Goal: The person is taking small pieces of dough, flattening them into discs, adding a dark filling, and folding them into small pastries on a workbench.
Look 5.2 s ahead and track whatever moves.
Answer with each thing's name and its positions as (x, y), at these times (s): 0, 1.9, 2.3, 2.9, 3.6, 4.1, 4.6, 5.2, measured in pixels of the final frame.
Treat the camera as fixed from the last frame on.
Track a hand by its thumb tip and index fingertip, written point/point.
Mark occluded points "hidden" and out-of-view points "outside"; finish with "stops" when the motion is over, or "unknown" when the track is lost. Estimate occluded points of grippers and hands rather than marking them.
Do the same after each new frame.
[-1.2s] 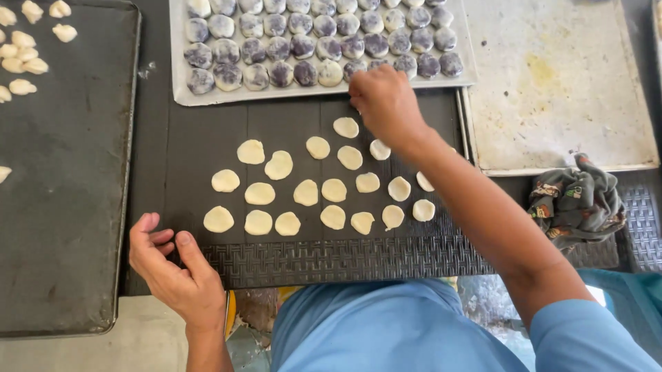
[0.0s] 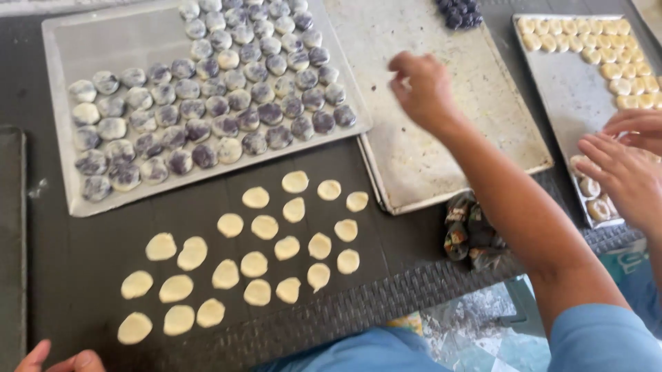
handful of dark purple filling: (459, 12) (430, 34) (236, 270) (72, 355) outside outside outside (139, 329)
right hand: (397, 79)/(388, 73) (424, 15)/(433, 17) (247, 240)/(243, 217) (157, 256)/(140, 252) (119, 296)/(113, 294) (167, 327)/(163, 308) (186, 305)/(178, 299) (222, 289)/(219, 272)

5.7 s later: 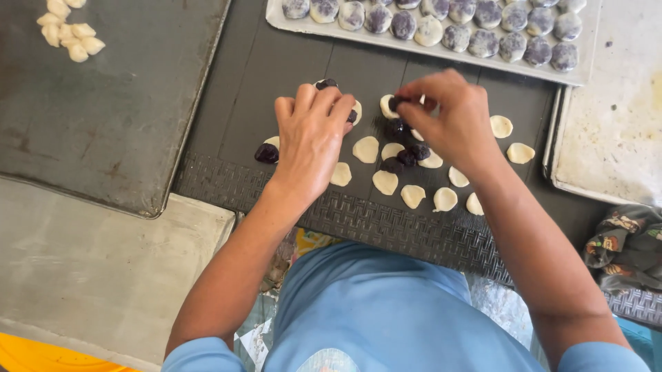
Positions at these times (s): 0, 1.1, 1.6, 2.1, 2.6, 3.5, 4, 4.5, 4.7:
handful of dark purple filling: (351, 116) (345, 173) (381, 145) (423, 113) hidden hidden hidden hidden hidden
left hand: (342, 120)/(349, 108) (356, 181)/(349, 162) (391, 174)/(396, 159) (412, 126)/(414, 118) (404, 146)/(401, 158) (349, 147)/(346, 132) (313, 195)/(301, 181) (363, 159)/(357, 136) (467, 149)/(456, 107)
right hand: (401, 110)/(400, 102) (393, 140)/(390, 132) (440, 153)/(443, 138) (439, 91)/(443, 81) (407, 116)/(416, 105) outside unknown

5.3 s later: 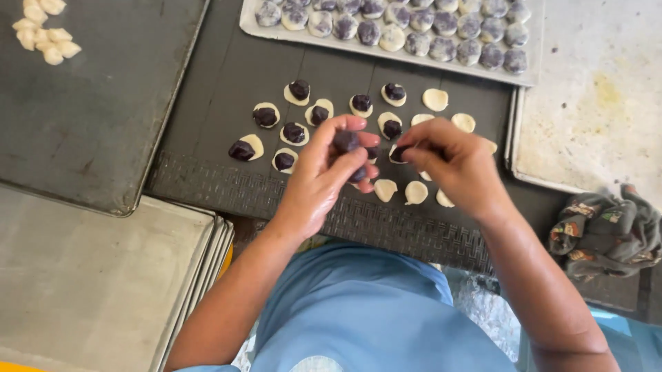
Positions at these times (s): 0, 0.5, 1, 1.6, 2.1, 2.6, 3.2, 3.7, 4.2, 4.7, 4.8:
patterned dark cloth: (605, 231) (605, 231) (605, 231) (605, 231) (605, 231) (605, 231) (605, 231) (605, 231) (565, 271) (587, 231) (575, 230)
handful of dark purple filling: (352, 155) (318, 179) (344, 192) (388, 145) (402, 148) (402, 149) (434, 156) hidden hidden hidden hidden
left hand: (366, 149)/(364, 123) (318, 147)/(338, 149) (353, 191)/(359, 174) (402, 142)/(412, 124) (414, 143)/(419, 118) (402, 141)/(409, 114) (440, 108)/(450, 94) (489, 158)/(504, 136) (651, 232)/outside (413, 116)/(415, 140) (314, 73)/(318, 70)
right hand: (404, 150)/(401, 141) (389, 161)/(385, 157) (379, 195)/(380, 186) (428, 167)/(433, 158) (420, 171)/(428, 157) (411, 159)/(422, 137) (434, 168)/(442, 137) (498, 203)/(526, 179) (618, 223)/(611, 213) (592, 192)/(626, 187) (583, 160)/(598, 205)

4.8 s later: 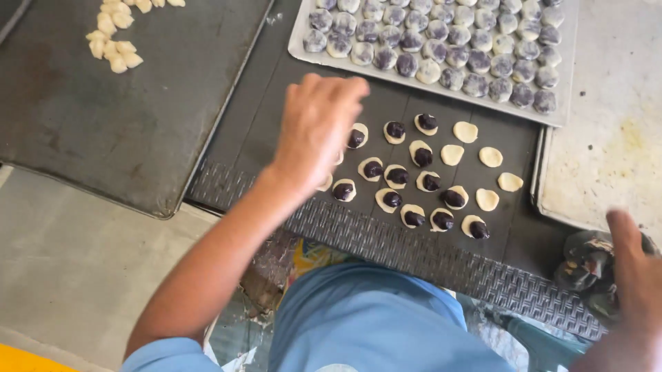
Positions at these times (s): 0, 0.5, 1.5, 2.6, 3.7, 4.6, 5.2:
small dough disc: (337, 114) (333, 114) (323, 101) hidden (318, 97) (308, 100) (297, 98)
left hand: (362, 103)/(367, 101) (333, 115)/(327, 118) (333, 118)/(330, 100) (326, 90)/(330, 80) (319, 106)/(311, 94) (310, 100)/(312, 100) (295, 137)/(290, 130)
right hand: (610, 203)/(622, 248) (334, 100)/(333, 96) (321, 107)/(323, 97) (323, 105)/(335, 83) (333, 108)/(337, 100) (322, 102)/(325, 101) (293, 72)/(292, 71)

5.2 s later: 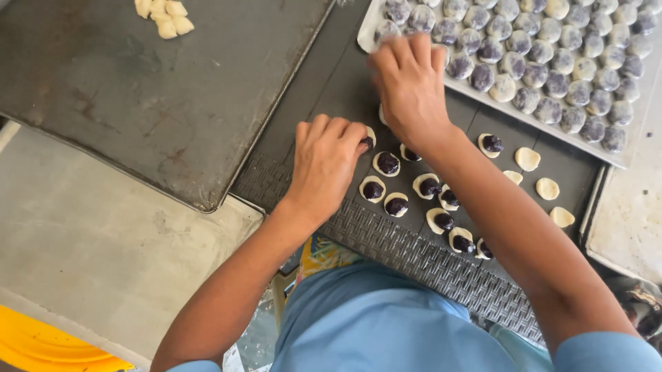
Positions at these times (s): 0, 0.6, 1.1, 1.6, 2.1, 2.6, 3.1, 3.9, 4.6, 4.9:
small dough disc: (366, 138) (368, 140) (369, 129) (365, 128) (351, 124) stops
left hand: (365, 144)/(363, 137) (367, 144)/(360, 137) (372, 125)/(374, 120) (367, 114)/(368, 113) (342, 125)/(349, 94) (341, 116)/(342, 125) (308, 125)/(303, 111) (343, 119)/(342, 120) (344, 179)/(343, 169) (349, 176)/(340, 163)
right hand: (375, 70)/(375, 69) (371, 150)/(373, 127) (360, 149)/(373, 120) (365, 134)/(371, 124) (353, 121)/(356, 110) (353, 118)/(357, 119) (299, 77)/(293, 30) (366, 61)/(351, 25) (342, 157)/(347, 154) (352, 184)/(352, 159)

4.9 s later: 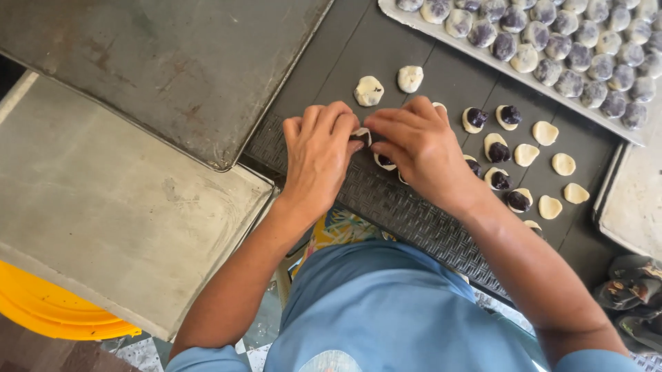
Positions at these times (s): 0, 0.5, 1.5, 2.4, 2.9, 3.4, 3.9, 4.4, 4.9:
small dough disc: (361, 137) (356, 146) (344, 132) stops
small dough disc: (384, 160) hidden hidden hidden hidden (390, 157) (388, 161) (376, 166) (374, 169)
left hand: (363, 143)/(355, 127) (359, 142)/(361, 134) (341, 128)/(350, 87) (339, 140)/(340, 134) (290, 146)/(263, 113) (397, 168)/(390, 149) (390, 176)/(389, 153) (391, 180)/(386, 162) (380, 161)/(386, 146)
right hand: (366, 150)/(367, 125) (356, 164)/(360, 128) (341, 130)/(353, 130) (346, 137)/(354, 134) (283, 113)/(276, 51) (385, 137)/(386, 136) (399, 162)/(398, 149) (387, 173)/(388, 165) (389, 169)/(387, 162)

